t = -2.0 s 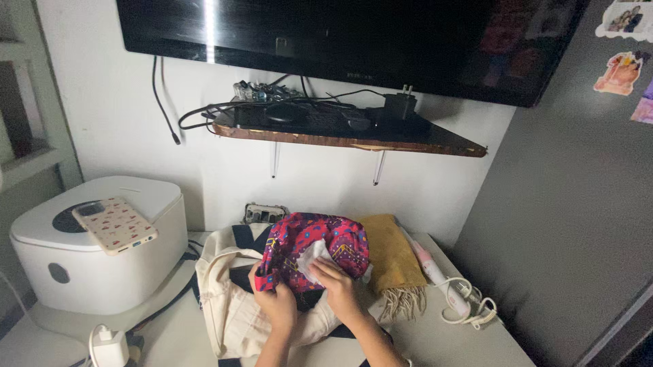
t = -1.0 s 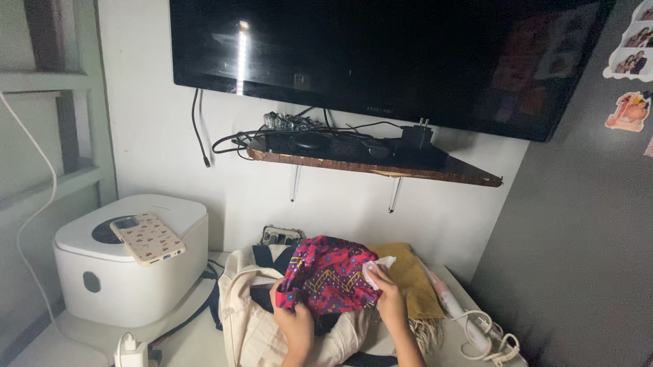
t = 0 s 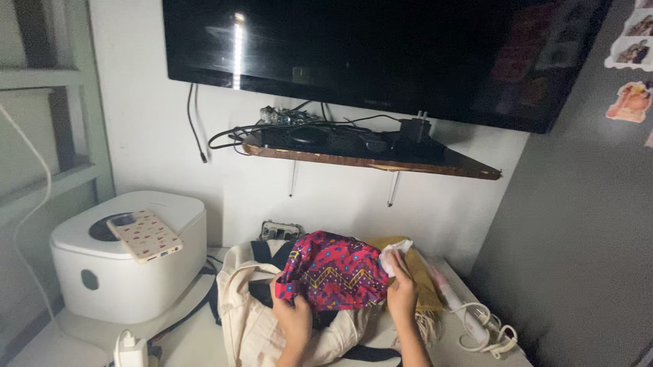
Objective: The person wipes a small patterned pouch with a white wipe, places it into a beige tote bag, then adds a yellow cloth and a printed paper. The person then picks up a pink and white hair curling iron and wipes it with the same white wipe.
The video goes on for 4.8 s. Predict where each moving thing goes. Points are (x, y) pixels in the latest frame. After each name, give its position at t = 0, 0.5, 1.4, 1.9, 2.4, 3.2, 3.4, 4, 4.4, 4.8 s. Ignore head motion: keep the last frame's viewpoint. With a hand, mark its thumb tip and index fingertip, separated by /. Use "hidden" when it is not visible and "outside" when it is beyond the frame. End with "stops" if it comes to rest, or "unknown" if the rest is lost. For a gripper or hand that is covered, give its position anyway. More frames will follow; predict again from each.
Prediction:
pink patterned pouch: (335, 269) (331, 275) (342, 264) (355, 224) (307, 258) (301, 282) stops
white wipe: (394, 256) (353, 262) (384, 245) (398, 250) (311, 290) (349, 294) (390, 261) (400, 259) (408, 259) (417, 257)
beige tote bag: (291, 314) (291, 314) (291, 314) (304, 303) (295, 294) (297, 305) stops
yellow fringed cloth: (420, 280) (420, 280) (420, 280) (420, 280) (420, 280) (420, 280) (420, 280) (418, 269) (412, 259) (408, 230)
left hand: (294, 294)/(285, 273) (298, 293)/(291, 273) (305, 272)/(293, 244) (265, 241)/(274, 227) (260, 229)/(281, 224) (259, 251)/(270, 242) (259, 261)/(268, 247) (261, 267)/(267, 253) (258, 267)/(268, 251) (287, 251)/(290, 242)
right hand: (399, 281)/(390, 254) (368, 284)/(353, 258) (374, 256)/(383, 252) (404, 251)/(392, 230) (315, 276)/(303, 263) (339, 307)/(332, 291) (381, 269)/(384, 262) (393, 273)/(395, 260) (403, 267)/(411, 247) (401, 259)/(412, 227)

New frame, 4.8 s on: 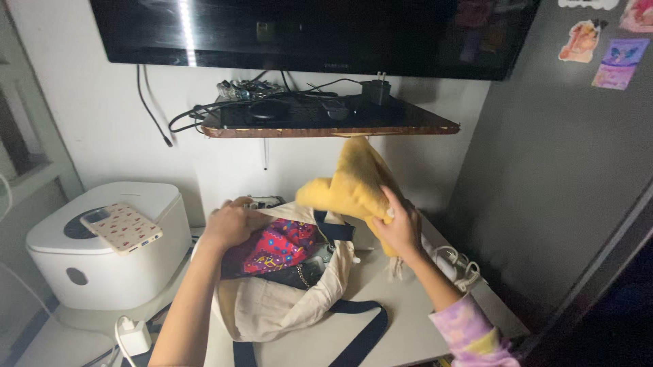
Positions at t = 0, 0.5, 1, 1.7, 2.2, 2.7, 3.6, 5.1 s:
white wipe: (390, 213) (315, 265) hidden hidden hidden (337, 210) (342, 225) hidden
beige tote bag: (283, 273) (277, 277) (278, 261) (272, 258) (269, 266) (271, 266) (273, 268) (275, 260)
yellow fringed cloth: (357, 192) (265, 246) (289, 237) (270, 234) (264, 243) (274, 238) (279, 242) (282, 242)
left hand: (265, 223)/(268, 213) (244, 205)/(253, 199) (259, 217)/(274, 198) (207, 205)/(199, 204) (226, 213)/(226, 210) (291, 249)/(294, 211) (286, 268)/(306, 237) (300, 263)/(321, 228)
right hand: (375, 216)/(383, 185) (307, 249)/(286, 239) (284, 263)/(262, 234) (289, 246)/(270, 215) (255, 243)/(252, 225) (322, 221)/(319, 209) (333, 218)/(326, 217) (338, 207)/(333, 194)

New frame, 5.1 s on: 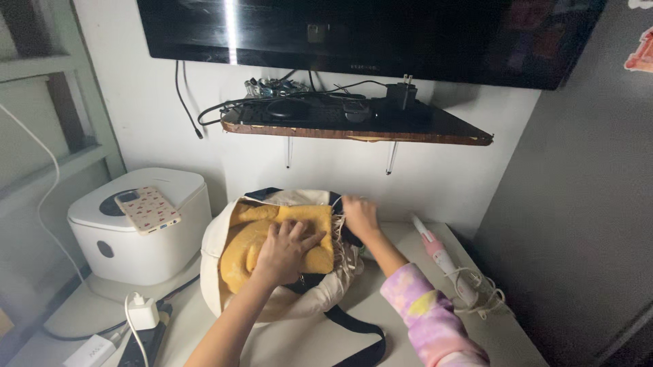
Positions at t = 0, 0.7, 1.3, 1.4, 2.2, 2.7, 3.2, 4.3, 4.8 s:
white wipe: hidden (348, 215) (368, 222) (371, 223) (392, 230) (401, 235) (413, 241) (360, 239) (334, 225)
white printed paper: (372, 253) (372, 253) (372, 253) (372, 253) (372, 253) (396, 247) (371, 235) (313, 257) (302, 267)
left hand: (301, 264)/(325, 230) (318, 251)/(328, 233) (206, 281)/(200, 276) (208, 282)/(206, 274) (224, 291)/(208, 275) (254, 278)/(243, 261) (344, 269)/(333, 234) (294, 265)/(290, 264) (297, 271)/(288, 247)
right hand: (350, 210)/(347, 197) (344, 216)/(344, 205) (238, 263)/(230, 238) (233, 252)/(233, 236) (378, 225)/(378, 220) (393, 248)/(400, 240) (392, 243)/(391, 227) (342, 232)/(348, 231) (318, 222)/(322, 210)

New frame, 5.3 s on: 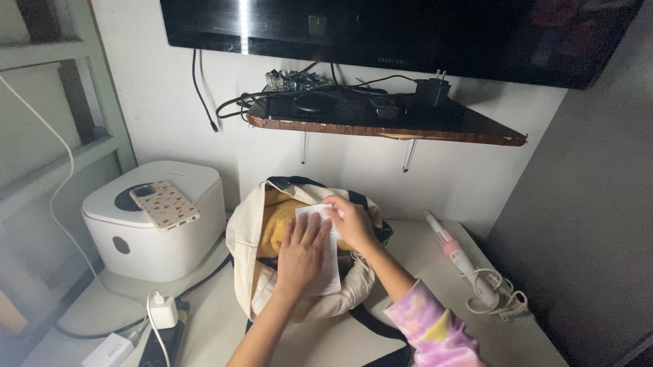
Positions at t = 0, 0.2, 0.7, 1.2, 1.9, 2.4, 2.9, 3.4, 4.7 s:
white wipe: (340, 214) (348, 217) (346, 208) (346, 224) (401, 212) (469, 274) (464, 264) (458, 253) (431, 194)
pink and white curling iron: (456, 255) (456, 255) (456, 255) (456, 255) (456, 255) (460, 254) (458, 256) (452, 234) (404, 249)
left hand: (319, 245)/(326, 219) (323, 246)/(328, 219) (333, 241)/(330, 217) (333, 246)/(330, 220) (327, 276)/(332, 254) (359, 323)/(368, 313) (414, 313)/(423, 310) (441, 308)/(433, 274) (395, 314)/(401, 285)
right hand: (327, 207)/(326, 200) (339, 219)/(336, 203) (344, 213)/(343, 205) (340, 228)/(342, 222) (387, 212)/(388, 201) (463, 259)/(478, 254) (459, 273)/(471, 263) (442, 253)/(456, 251) (438, 205)/(444, 193)

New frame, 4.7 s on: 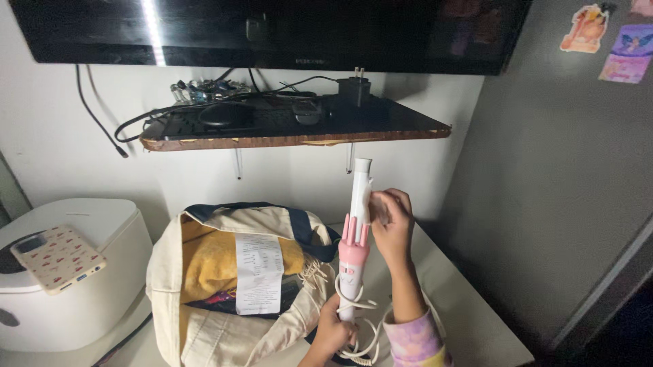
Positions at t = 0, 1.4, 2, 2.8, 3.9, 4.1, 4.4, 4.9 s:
white wipe: (366, 199) (402, 192) (370, 197) (357, 214) (366, 218) (358, 231) (349, 237) (360, 241)
pink and white curling iron: (352, 257) (376, 267) (363, 261) (353, 254) (362, 256) (361, 256) (354, 255) (351, 253)
left hand: (351, 328)/(354, 296) (369, 315)/(361, 287) (362, 311)/(350, 277) stops
right hand: (374, 210)/(378, 197) (398, 196)/(401, 181) (371, 212)/(383, 181) (368, 221)/(367, 212) (372, 230)/(365, 221) (367, 244)/(359, 237) (361, 245)/(352, 237) (373, 247)/(359, 240)

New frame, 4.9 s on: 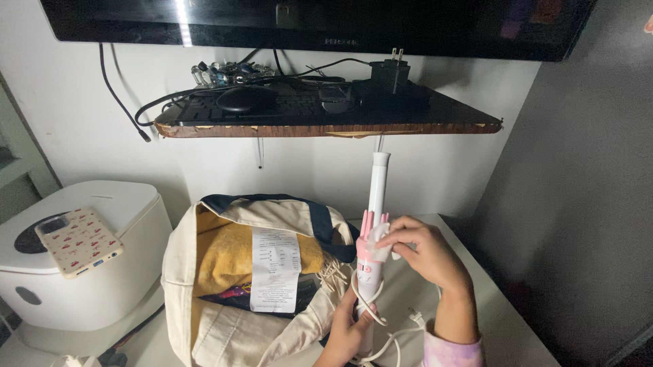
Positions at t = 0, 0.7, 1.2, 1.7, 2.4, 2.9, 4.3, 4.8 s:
white wipe: (381, 242) (377, 233) (362, 244) (366, 221) (363, 228) (356, 235) (367, 235) (359, 240)
pink and white curling iron: (370, 254) (366, 252) (365, 253) (368, 252) (371, 255) (364, 254) (359, 251) (355, 251)
left hand: (376, 312)/(363, 278) (374, 307)/(361, 274) (374, 308)/(361, 275) (377, 310)/(364, 277) (378, 312)/(368, 280) (373, 307)/(360, 275) (365, 303)/(368, 279) (363, 303)/(360, 275)
right hand: (395, 250)/(380, 241) (389, 242)/(378, 234) (377, 254)/(363, 245) (373, 233)/(362, 222) (372, 241)/(360, 231) (367, 247)/(356, 238) (374, 238)/(374, 229) (371, 247)/(365, 239)

